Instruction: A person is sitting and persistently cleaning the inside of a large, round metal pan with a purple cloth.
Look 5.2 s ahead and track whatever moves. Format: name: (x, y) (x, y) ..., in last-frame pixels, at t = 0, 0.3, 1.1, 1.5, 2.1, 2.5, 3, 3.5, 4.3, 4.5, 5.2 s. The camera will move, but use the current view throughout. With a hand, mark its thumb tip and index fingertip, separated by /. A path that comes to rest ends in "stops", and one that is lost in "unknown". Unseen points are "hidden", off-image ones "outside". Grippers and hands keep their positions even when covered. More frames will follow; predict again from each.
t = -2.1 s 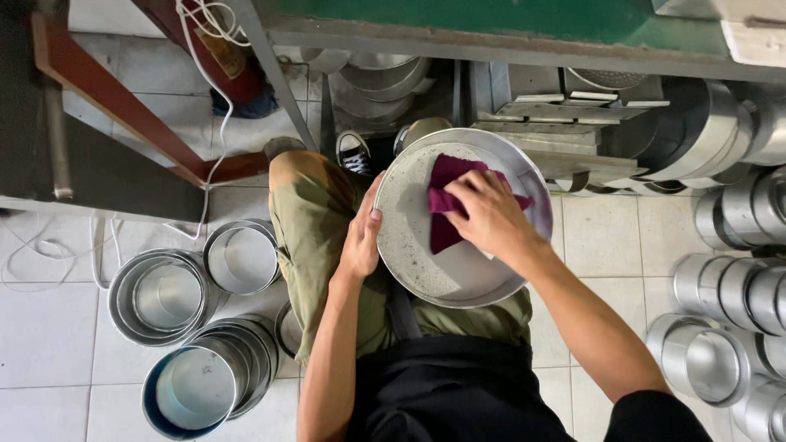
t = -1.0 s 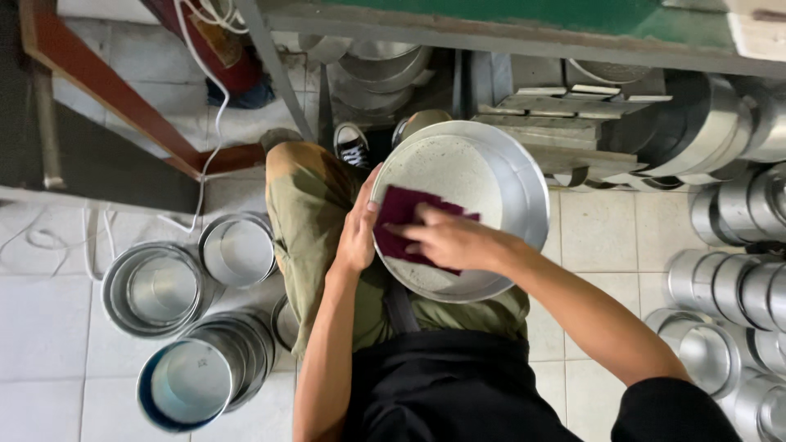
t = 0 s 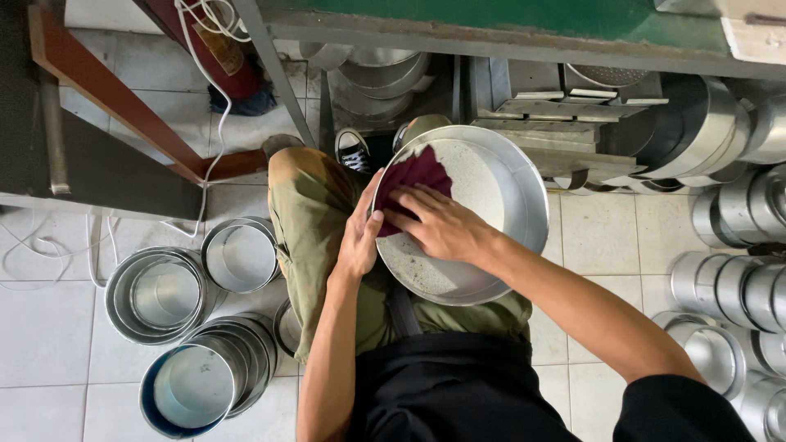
purple cloth: (411, 188) (478, 154) (398, 201) (399, 211) (462, 163) (436, 254) (428, 167) (457, 266) (418, 243) (480, 259) (415, 236)
right hand: (413, 233)/(391, 224) (477, 189)/(466, 168) (412, 226)/(397, 226) (402, 236)/(385, 222) (471, 193)/(456, 178) (456, 274)/(434, 281) (431, 200)/(423, 182) (462, 289)/(455, 299) (435, 269)/(422, 269) (488, 280)/(463, 274) (433, 264)/(422, 269)

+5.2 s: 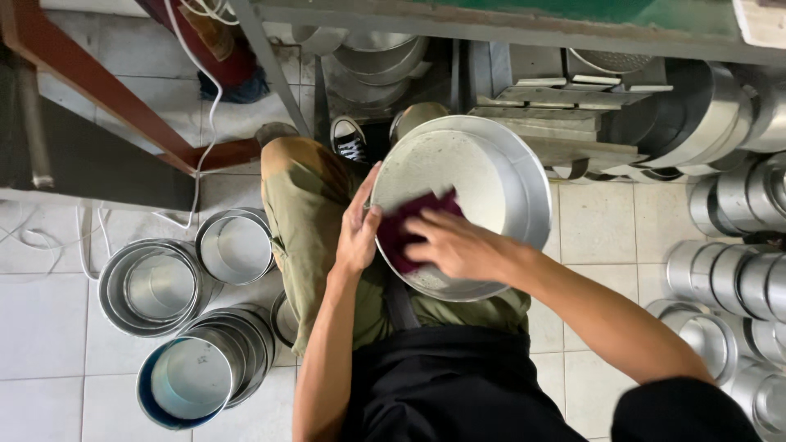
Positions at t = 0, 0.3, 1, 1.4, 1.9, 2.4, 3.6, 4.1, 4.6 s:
purple cloth: (414, 228) (491, 236) (432, 255) (467, 157) (413, 184) (469, 151) (428, 249) (435, 154) (461, 236)
right hand: (432, 257)/(421, 262) (503, 259)/(470, 246) (458, 279)/(419, 270) (475, 196)/(464, 164) (416, 217)/(408, 213) (463, 176)/(466, 156) (441, 264)/(415, 244) (436, 188)/(438, 167) (469, 259)/(448, 238)

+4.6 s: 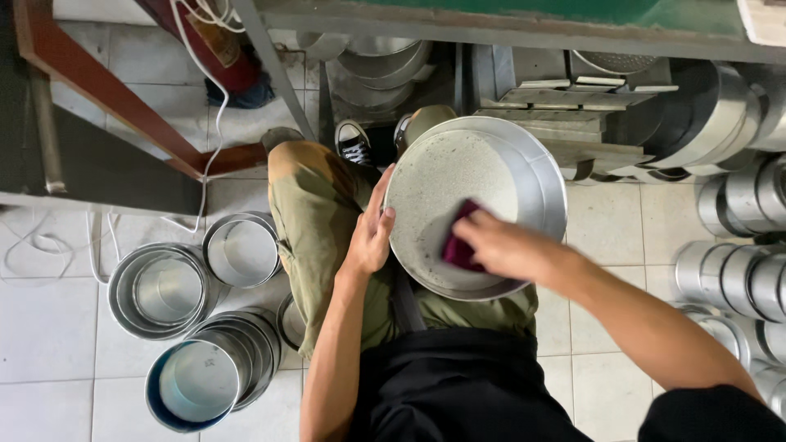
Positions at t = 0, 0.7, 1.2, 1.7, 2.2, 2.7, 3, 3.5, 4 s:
large round metal pan: (475, 207) (470, 208) (481, 215) (471, 210) (506, 230) (481, 211) (481, 191) (495, 202) (492, 187)
purple cloth: (465, 238) (433, 225) (484, 168) (466, 249) (483, 274) (458, 263) (397, 232) (472, 240) (511, 234)
left hand: (391, 210)/(394, 167) (387, 212)/(390, 170) (399, 216)/(398, 176) (384, 217)/(387, 211) (375, 278)/(386, 218) (358, 282)/(371, 230) (361, 266)/(382, 219) (376, 263)/(395, 216) (372, 245)/(374, 201)
right hand: (475, 261)/(453, 240) (446, 266)/(427, 260) (475, 208)/(464, 198) (466, 280)/(451, 263) (477, 294)/(470, 283) (450, 286)/(439, 276) (408, 272)/(390, 252) (458, 277)/(456, 265) (487, 276)/(482, 262)

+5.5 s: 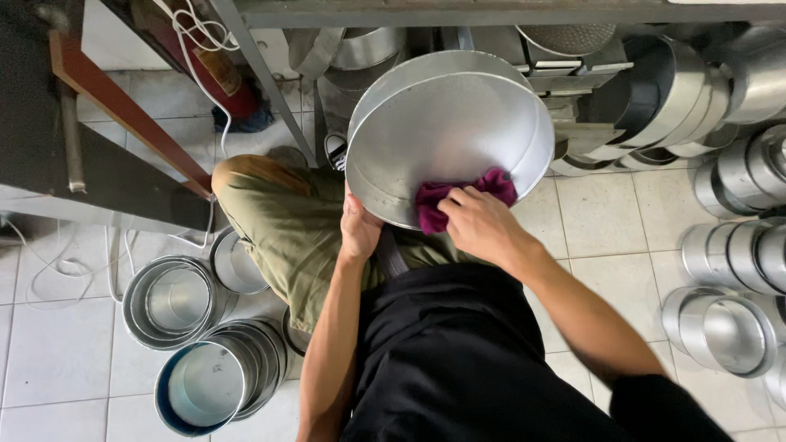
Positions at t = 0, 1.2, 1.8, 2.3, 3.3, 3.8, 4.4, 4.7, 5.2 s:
purple cloth: (461, 198) (405, 202) (412, 203) (413, 201) (501, 169) (467, 190) (521, 150) (446, 203) (517, 139)
left hand: (350, 194)/(351, 164) (342, 198)/(371, 177) (346, 200)/(348, 171) (348, 197)/(372, 172) (338, 201)/(357, 175) (356, 204)/(351, 169) (369, 213)/(368, 176) (372, 215)/(368, 179) (377, 220)/(371, 178)
right hand: (453, 228)/(445, 217) (399, 244)/(398, 215) (391, 253)/(404, 218) (398, 253)/(403, 220) (504, 202)/(494, 195) (463, 249)/(448, 216) (502, 201)/(496, 180) (441, 229)/(426, 215) (503, 173)/(502, 172)

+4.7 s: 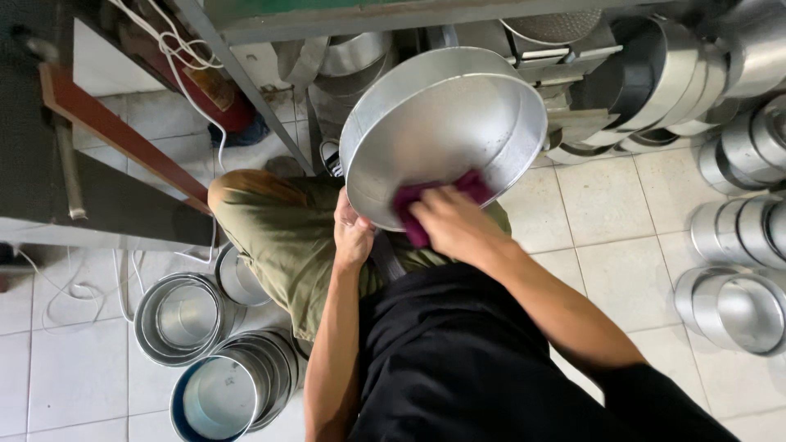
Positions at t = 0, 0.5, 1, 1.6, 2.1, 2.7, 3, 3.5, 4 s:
large round metal pan: (443, 139) (436, 137) (431, 136) (435, 135) (430, 133) (432, 136) (434, 134) (426, 131) (422, 130)
purple cloth: (436, 204) (502, 135) (387, 202) (406, 205) (494, 129) (412, 207) (490, 146) (405, 207) (471, 169)
right hand: (433, 230)/(418, 217) (491, 169)/(490, 169) (397, 220)/(377, 215) (415, 229)/(400, 217) (486, 170)/(484, 166) (423, 232)/(415, 221) (485, 180)/(483, 178) (403, 252)/(398, 218) (452, 247)/(458, 199)

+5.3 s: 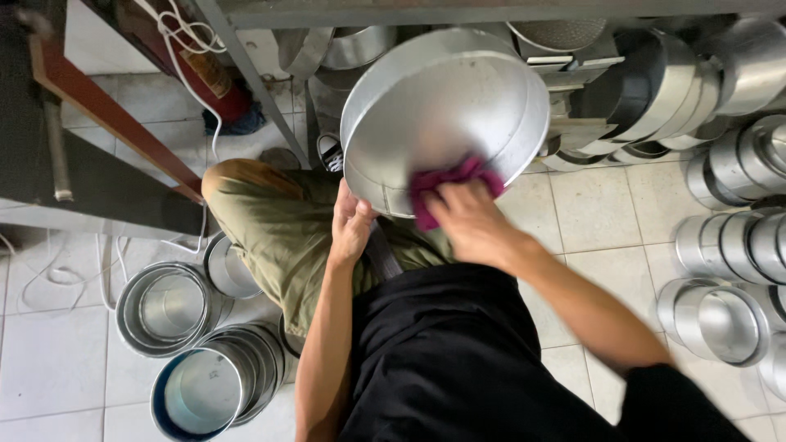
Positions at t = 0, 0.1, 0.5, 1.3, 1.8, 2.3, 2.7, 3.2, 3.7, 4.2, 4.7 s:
purple cloth: (450, 188) (409, 197) (491, 151) (409, 193) (387, 196) (498, 160) (375, 188) (488, 160) (434, 191) (397, 194) (470, 172)
left hand: (365, 201)/(362, 170) (371, 206)/(363, 173) (380, 206)/(363, 178) (377, 210)/(367, 172) (372, 217)/(368, 181) (377, 212)/(370, 174) (365, 209)/(360, 169) (376, 210)/(367, 172) (371, 205)/(364, 168) stops
right hand: (456, 236)/(431, 204) (420, 251)/(394, 203) (482, 187)/(478, 181) (424, 215)/(408, 204) (403, 218)/(387, 200) (490, 196)/(485, 190) (389, 209)/(370, 194) (479, 192)/(477, 189) (438, 216)/(428, 206) (402, 222)/(392, 207) (469, 197)/(466, 190)

